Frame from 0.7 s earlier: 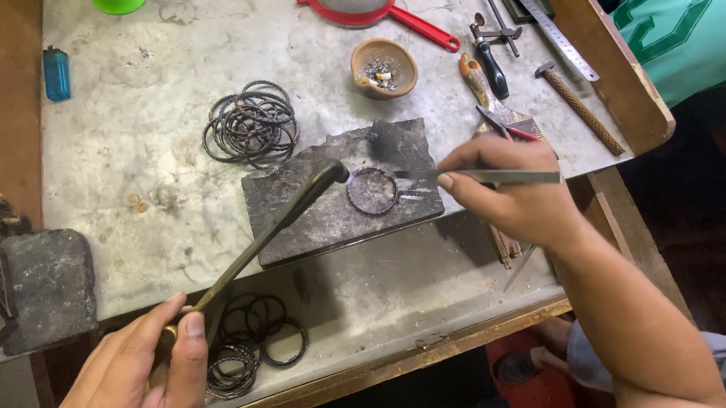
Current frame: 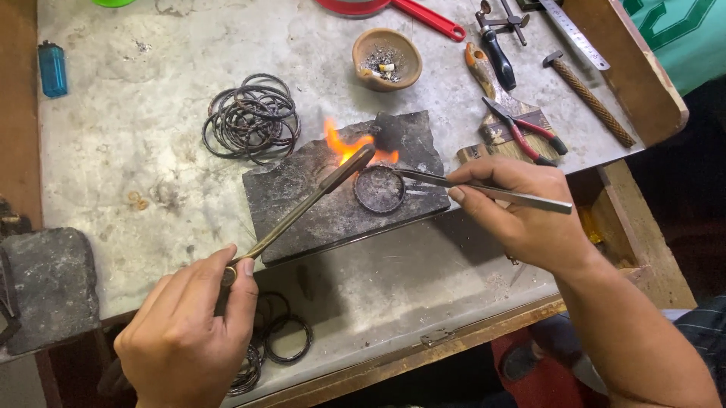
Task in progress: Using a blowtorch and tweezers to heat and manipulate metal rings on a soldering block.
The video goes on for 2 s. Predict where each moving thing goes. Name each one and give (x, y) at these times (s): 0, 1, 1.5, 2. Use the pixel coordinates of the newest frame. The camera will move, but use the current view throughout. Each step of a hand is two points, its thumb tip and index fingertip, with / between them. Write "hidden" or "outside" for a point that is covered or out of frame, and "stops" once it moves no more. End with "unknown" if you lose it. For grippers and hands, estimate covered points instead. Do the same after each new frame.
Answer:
long metal tweezers: (483, 189) (474, 191) (477, 201) (473, 200)
right hand: (455, 192)/(452, 180) (448, 197)/(446, 179) (448, 207)/(448, 187) (449, 206)/(447, 190)

